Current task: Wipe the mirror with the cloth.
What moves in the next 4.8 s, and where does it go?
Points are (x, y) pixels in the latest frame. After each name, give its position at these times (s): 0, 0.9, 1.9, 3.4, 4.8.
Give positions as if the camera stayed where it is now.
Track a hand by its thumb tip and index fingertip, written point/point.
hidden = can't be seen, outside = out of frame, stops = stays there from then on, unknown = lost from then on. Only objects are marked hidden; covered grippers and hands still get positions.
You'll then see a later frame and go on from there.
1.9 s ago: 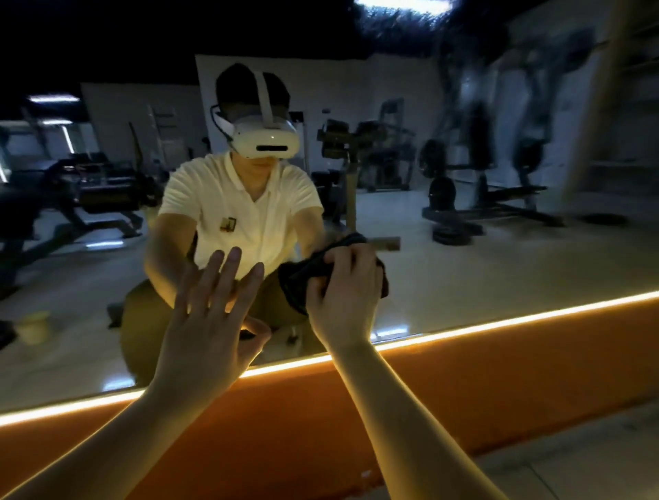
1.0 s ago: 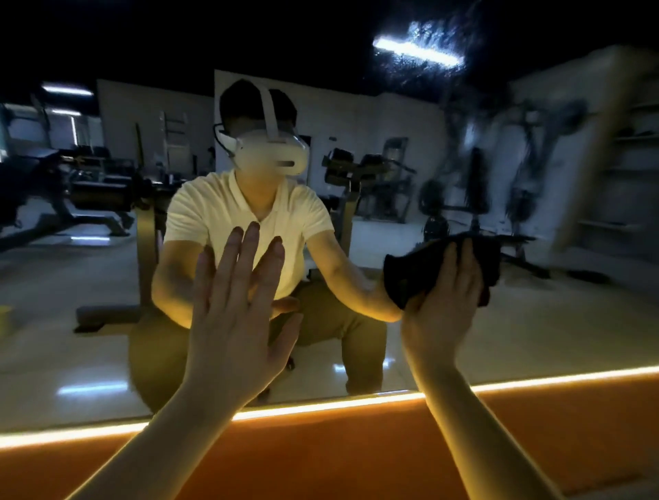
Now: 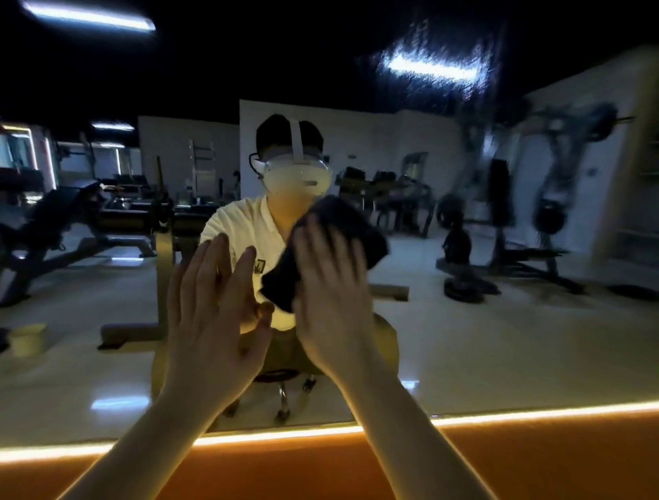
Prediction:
dark cleaning cloth: (325, 249) (294, 179) (372, 93) outside outside
left hand: (265, 307)/(242, 251) (237, 216)/(207, 149) (254, 141)/(219, 65) (255, 58)/outside (192, 30)/outside
right hand: (300, 283)/(305, 228) (273, 215)/(271, 159) (349, 124)/(365, 61) outside outside

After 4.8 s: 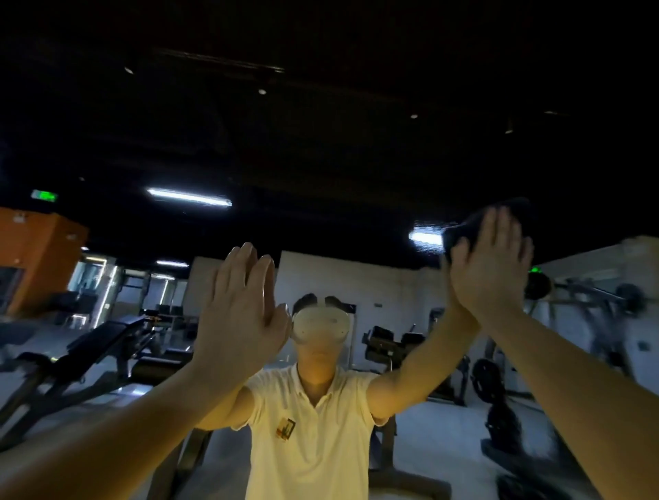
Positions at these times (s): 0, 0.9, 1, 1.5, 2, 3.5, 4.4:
dark cleaning cloth: (492, 237) (593, 252) (635, 272) (550, 269) (582, 311) outside (642, 462)
left hand: (282, 302)/(262, 262) (455, 325)/(410, 268) (453, 326)/(409, 268) (440, 355)/(409, 298) (473, 395)/(421, 330) (493, 466)/(439, 393) outside/(423, 439)
right hand: (464, 241)/(494, 215) (571, 264)/(589, 228) (608, 280)/(628, 247) (510, 285)/(536, 251) (553, 337)/(560, 291) (626, 427)/(656, 392) (619, 486)/(623, 434)

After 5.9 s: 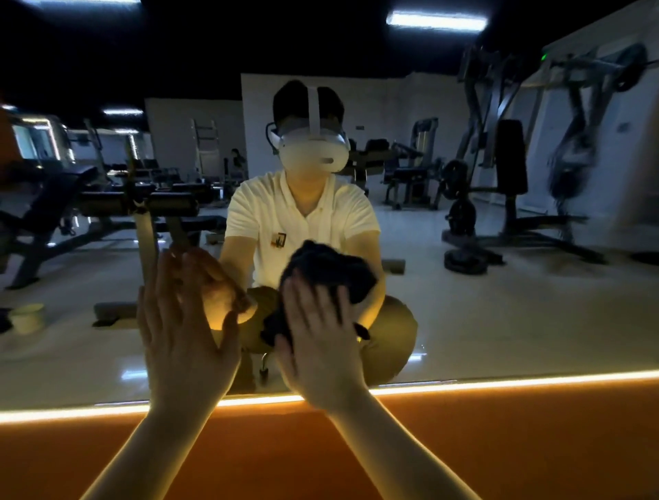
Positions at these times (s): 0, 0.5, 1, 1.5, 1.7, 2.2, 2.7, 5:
dark cleaning cloth: (319, 289) (469, 287) (342, 321) (458, 338) (448, 339) (278, 347) (381, 335) (472, 303)
left hand: (235, 306)/(184, 258) (291, 317)/(259, 268) (265, 327)/(245, 276) (287, 333)/(271, 285) (288, 328)/(275, 282) (222, 341)/(198, 284) (258, 351)/(217, 288) (391, 338)/(359, 278)
right hand: (281, 329)/(289, 279) (450, 304)/(465, 266) (324, 363)/(314, 318) (441, 368)/(449, 325) (423, 364)/(448, 326) (264, 374)/(260, 340) (363, 362)/(375, 318) (455, 339)/(459, 289)

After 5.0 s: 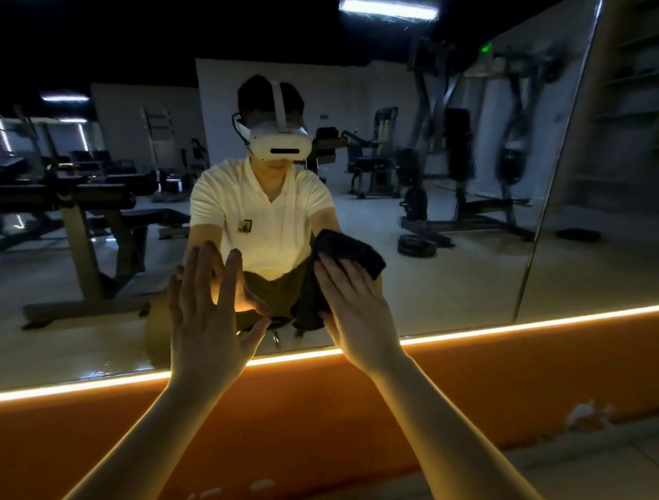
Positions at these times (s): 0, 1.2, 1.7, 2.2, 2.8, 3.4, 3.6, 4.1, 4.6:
dark cleaning cloth: (338, 274) (459, 174) (422, 140) (404, 74) (521, 1) outside outside outside outside
left hand: (265, 310)/(225, 255) (308, 261)/(265, 186) (311, 212)/(278, 141) (319, 169)/(283, 100) (331, 89)/outside (326, 29)/outside (326, 25)/outside (327, 35)/outside (328, 31)/outside
right hand: (326, 308)/(323, 262) (425, 188)/(465, 152) (390, 176)/(403, 122) (355, 106)/(388, 47) (483, 12)/outside outside outside outside outside

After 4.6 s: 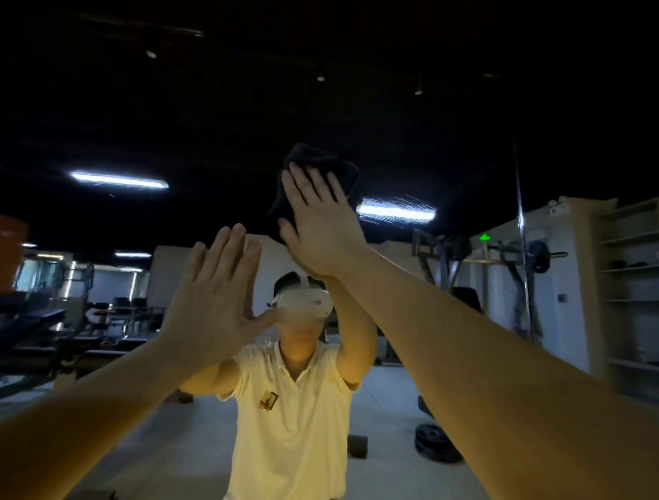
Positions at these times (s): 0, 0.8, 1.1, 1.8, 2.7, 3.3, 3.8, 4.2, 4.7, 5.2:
dark cleaning cloth: (315, 188) (477, 217) (413, 255) (420, 269) (425, 330) (514, 368) (496, 294) (477, 317) (427, 433) (470, 364)
left hand: (284, 307)/(249, 239) (371, 317)/(320, 252) (373, 316)/(320, 254) (368, 358)/(329, 296) (395, 395)/(363, 333) (407, 404)/(370, 340) (407, 404)/(368, 345) (396, 442)/(365, 378) (410, 457)/(373, 402) (407, 496)/(378, 435)
right hand: (282, 218)/(290, 172) (438, 233)/(463, 198) (392, 289)/(397, 240) (388, 309)/(398, 260) (407, 372)/(405, 318) (491, 401)/(501, 349) (464, 319)/(483, 277) (455, 352)/(453, 302) (413, 493)/(401, 426) (437, 394)/(455, 341)

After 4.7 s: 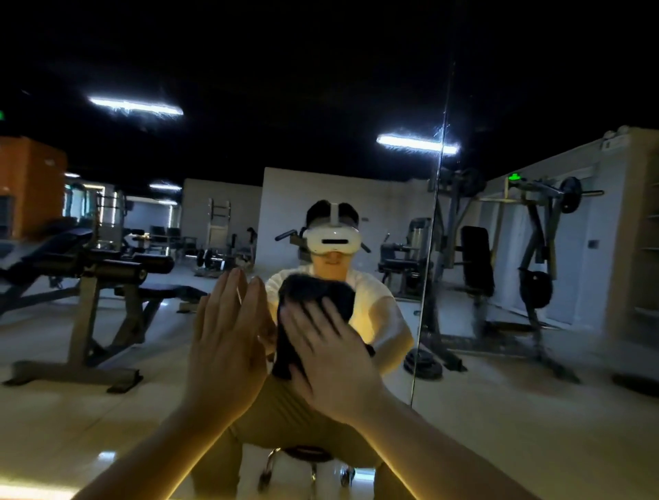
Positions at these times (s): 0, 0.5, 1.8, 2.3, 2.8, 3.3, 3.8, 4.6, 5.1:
dark cleaning cloth: (313, 315) (358, 256) (406, 436) (298, 454) (400, 461) (387, 465) (355, 483) outside (534, 464)
left hand: (268, 324)/(253, 281) (280, 360)/(258, 310) (285, 424)/(265, 371) (258, 429)/(246, 375) (313, 429)/(306, 376) (330, 431)/(325, 382) (316, 436)/(317, 383) (335, 439)/(329, 387) (342, 438)/(336, 386)
right hand: (289, 360)/(287, 307) (320, 280)/(348, 234) (390, 468)/(388, 420) (292, 490)/(275, 451) outside/(381, 450) outside/(366, 460) outside/(334, 499) outside/(381, 492) (515, 473)/(557, 444)

